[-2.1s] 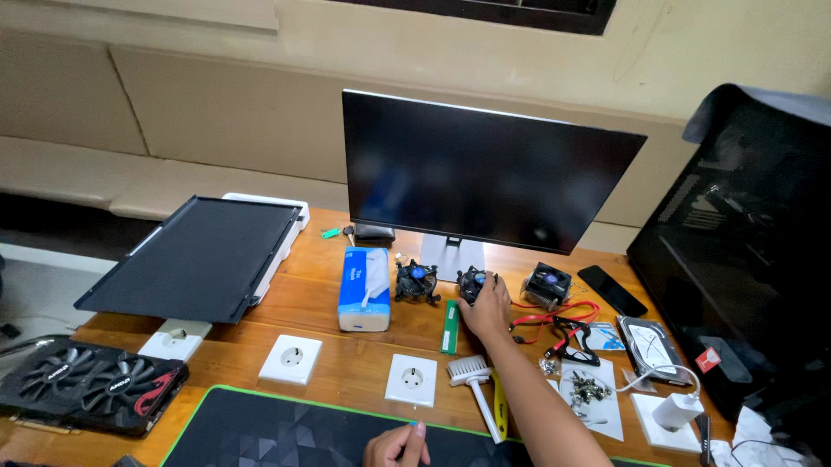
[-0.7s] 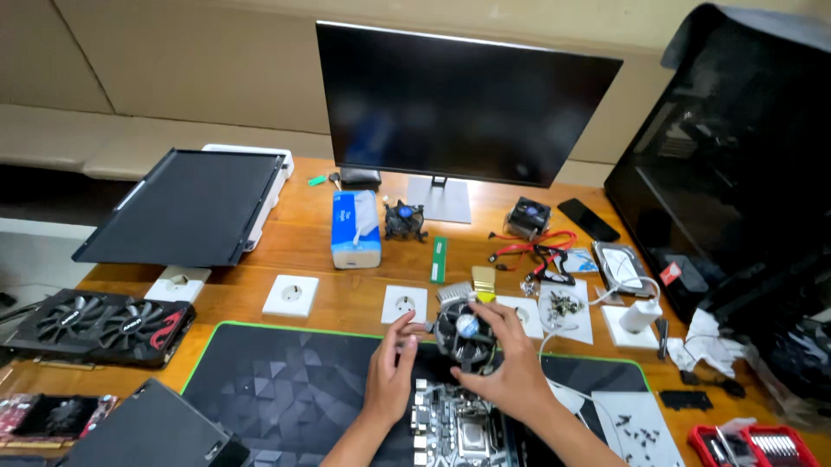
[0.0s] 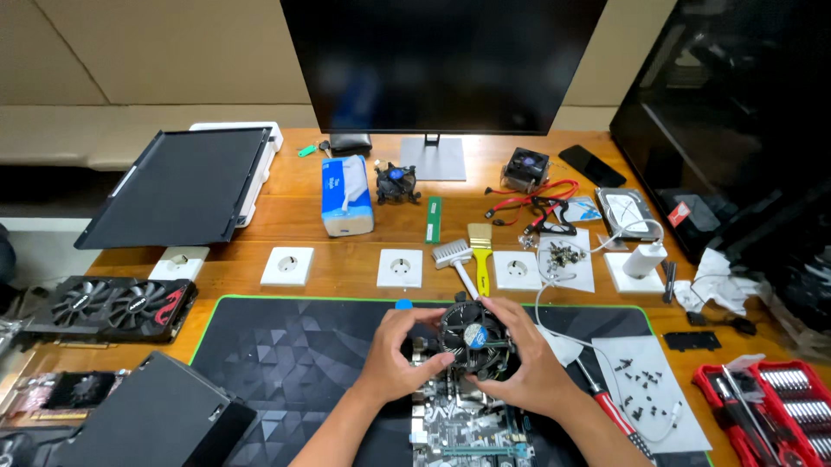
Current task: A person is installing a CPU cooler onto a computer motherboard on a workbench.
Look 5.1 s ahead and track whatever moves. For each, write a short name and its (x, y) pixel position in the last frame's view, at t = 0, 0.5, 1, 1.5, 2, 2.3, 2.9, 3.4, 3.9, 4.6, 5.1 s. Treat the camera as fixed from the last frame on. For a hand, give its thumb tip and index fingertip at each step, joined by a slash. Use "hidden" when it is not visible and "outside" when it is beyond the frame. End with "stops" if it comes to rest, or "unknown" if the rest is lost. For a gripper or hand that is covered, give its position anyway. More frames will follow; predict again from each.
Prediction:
black round CPU cooler with blue label: (474, 340) (482, 344) (473, 358) (466, 370) (466, 376) (466, 373) (465, 374) (468, 381) (470, 384) (466, 368) (472, 358)
left hand: (452, 354)/(446, 312) (455, 369)/(449, 316) (466, 396)/(453, 301) (467, 407)/(464, 318) (466, 410)/(461, 317) (469, 414)/(461, 314) (465, 419)/(462, 313) (468, 426)/(468, 318) (469, 428)/(468, 319) (478, 408)/(430, 293) (490, 399)/(421, 291)
right hand: (467, 375)/(481, 298) (472, 383)/(495, 303) (478, 399)/(486, 312) (484, 414)/(479, 321) (508, 362)/(494, 344) (509, 359)/(494, 347) (505, 358)/(492, 346) (505, 375)/(512, 360) (508, 382)/(509, 360) (503, 358)/(499, 331) (475, 410)/(484, 308)

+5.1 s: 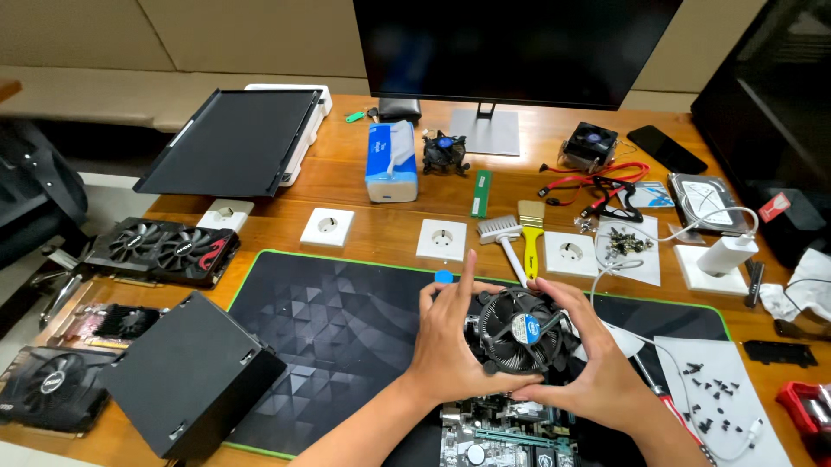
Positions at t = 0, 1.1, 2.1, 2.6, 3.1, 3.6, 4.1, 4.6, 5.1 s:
black round CPU cooler with blue label: (518, 332) (536, 357) (529, 351) stops
left hand: (537, 378)/(468, 250) (487, 324)/(489, 311) (486, 315)/(488, 311) (486, 311)/(490, 310) (485, 313)/(489, 311) (485, 312)/(485, 311) (479, 314)/(487, 312) (482, 313)/(491, 313) (488, 321)/(487, 313)
right hand: (515, 390)/(536, 281) (535, 406)/(548, 277) (525, 399)/(531, 291) (516, 398)/(525, 299) (534, 390)/(520, 304) (539, 391)/(518, 305) (516, 399)/(518, 305) stops

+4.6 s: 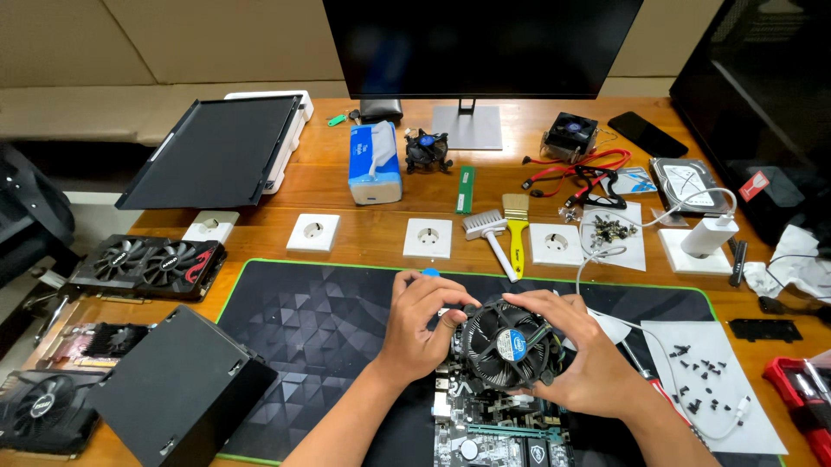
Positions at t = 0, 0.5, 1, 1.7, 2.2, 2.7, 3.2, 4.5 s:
black round CPU cooler with blue label: (509, 345) (511, 343) (509, 346) (506, 343) (506, 352) (511, 348) (507, 347) (527, 302)
left hand: (464, 308)/(475, 307) (471, 315)/(471, 307) (475, 312)/(469, 307) (462, 304)/(474, 308) (459, 298)/(471, 313) (466, 315)/(474, 306) (468, 311)/(475, 310) (492, 323)/(474, 306)
right hand: (504, 392)/(502, 299) (506, 393)/(507, 297) (507, 396)/(506, 301) (503, 393)/(504, 297) (505, 394)/(499, 303) (509, 386)/(509, 299) (525, 381)/(501, 301) (505, 334)/(551, 267)

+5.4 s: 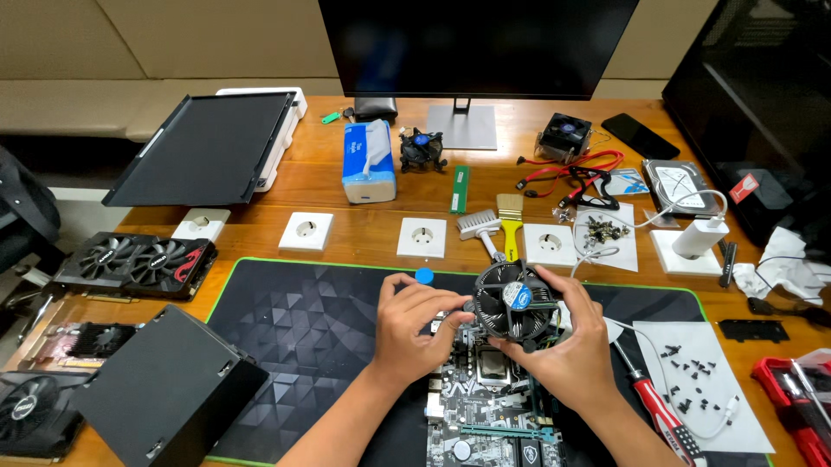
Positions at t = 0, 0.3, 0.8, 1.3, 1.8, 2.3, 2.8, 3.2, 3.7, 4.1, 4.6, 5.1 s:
black round CPU cooler with blue label: (515, 302) (517, 301) (518, 301) (519, 310) (495, 340) (479, 317) (475, 308) stops
left hand: (475, 311)/(468, 306) (467, 304)/(472, 298) (466, 302)/(469, 308) (490, 361)/(459, 253) (498, 383)/(486, 280) (489, 354)/(453, 263) (489, 343)/(449, 260) (489, 340)/(457, 261) (489, 338)/(463, 270) (490, 338)/(462, 270) (495, 342)/(463, 272) (496, 342)/(465, 272)
right hand: (492, 342)/(534, 269) (492, 342)/(536, 270) (493, 339)/(534, 267) (501, 349)/(535, 268) (511, 370)/(500, 294) (507, 351)/(529, 306) (511, 334)/(513, 308) (513, 325)/(512, 311) (514, 321)/(518, 312) stops

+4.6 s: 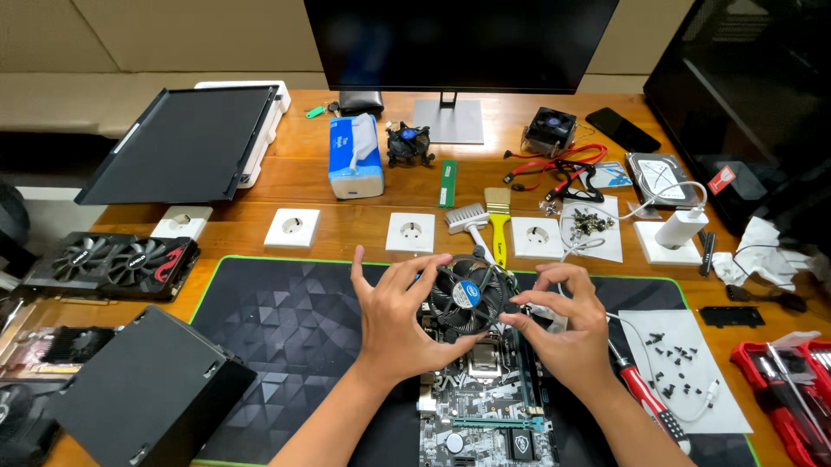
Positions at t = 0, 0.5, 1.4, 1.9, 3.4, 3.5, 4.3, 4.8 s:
black round CPU cooler with blue label: (469, 297) (468, 296) (461, 290) (469, 298) (539, 289) (547, 284) (506, 360) (509, 382)
left hand: (485, 333)/(453, 264) (486, 333)/(455, 264) (480, 327)/(444, 257) (480, 334)/(452, 262) (464, 347)/(439, 239) (457, 317)/(448, 246) (469, 405)/(482, 285) (483, 428)/(489, 272)
right hand: (504, 313)/(514, 301) (505, 314)/(511, 304) (534, 296)/(544, 271) (525, 297)/(536, 264) (531, 343)/(556, 254) (539, 337)/(566, 247) (526, 404)/(500, 312) (547, 427)/(493, 335)

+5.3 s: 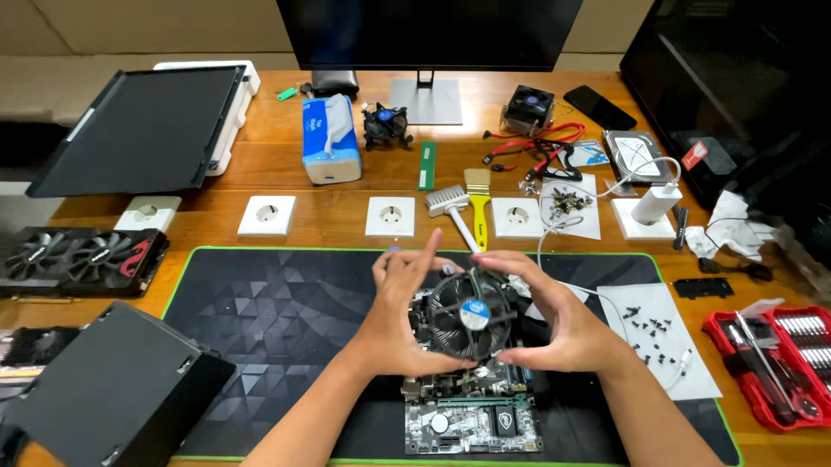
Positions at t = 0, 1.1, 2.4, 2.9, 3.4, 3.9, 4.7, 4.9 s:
black round CPU cooler with blue label: (470, 317) (488, 272) (494, 268) (490, 275) (492, 304) (492, 308) (468, 307) (468, 306)
left hand: (474, 370)/(442, 236) (440, 308)/(447, 248) (453, 286)/(450, 263) (447, 283)/(441, 256) (443, 294)/(437, 273) (448, 310)/(434, 298) (433, 355)/(434, 243) (433, 368)/(433, 240)
right hand: (494, 361)/(477, 265) (509, 302)/(499, 242) (536, 266)/(490, 264) (523, 307)/(498, 251) (518, 354)/(499, 259) (521, 355)/(500, 263) (492, 347)/(486, 275) (492, 347)/(487, 275)

